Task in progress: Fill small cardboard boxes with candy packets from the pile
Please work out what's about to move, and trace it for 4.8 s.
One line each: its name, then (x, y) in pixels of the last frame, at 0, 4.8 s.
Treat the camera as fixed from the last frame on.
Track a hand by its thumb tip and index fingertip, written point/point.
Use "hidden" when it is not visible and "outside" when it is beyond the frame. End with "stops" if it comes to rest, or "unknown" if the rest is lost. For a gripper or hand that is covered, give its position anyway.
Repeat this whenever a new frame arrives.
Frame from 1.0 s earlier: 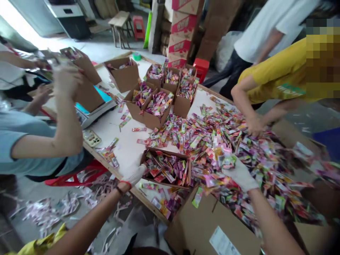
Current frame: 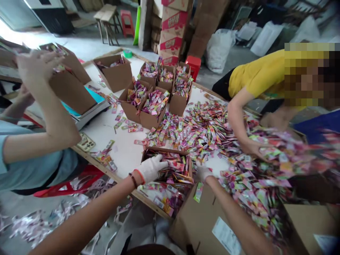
small cardboard box: (210, 225) outside
left hand: (159, 170)/(168, 164) outside

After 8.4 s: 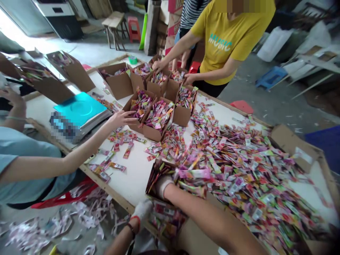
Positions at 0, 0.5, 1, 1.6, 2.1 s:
small cardboard box: hidden (177, 209) (175, 197) (180, 199) (178, 215)

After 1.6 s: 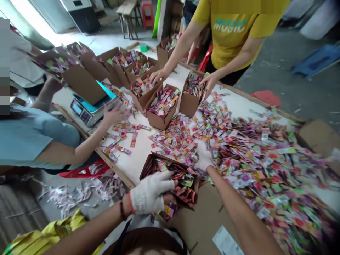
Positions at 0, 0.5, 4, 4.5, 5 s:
small cardboard box: (171, 180) (166, 187) (124, 172) stops
small cardboard box: (210, 225) (210, 225) outside outside outside
left hand: (171, 198)/(173, 191) (154, 168)/(154, 174) outside/(243, 235) outside outside

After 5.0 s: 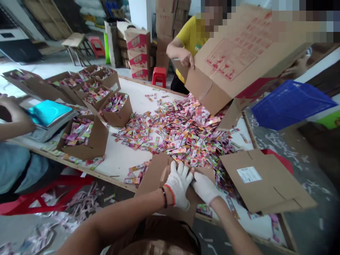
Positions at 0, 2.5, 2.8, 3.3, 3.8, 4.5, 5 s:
small cardboard box: (175, 188) (120, 156) (120, 155) (124, 154) (129, 144) (126, 144) (126, 144)
left hand: (190, 207)/(192, 169) (109, 157)/(108, 158) (109, 156)/(107, 156) (111, 159)/(116, 161) (104, 152)/(109, 154) (94, 146)/(98, 144) (98, 164)/(101, 158)
right hand: (195, 177)/(191, 179) (152, 128)/(157, 121) (165, 127)/(164, 120) (132, 141)/(132, 138) (124, 152)/(120, 149) (134, 145)/(130, 140) (157, 152)/(166, 143)

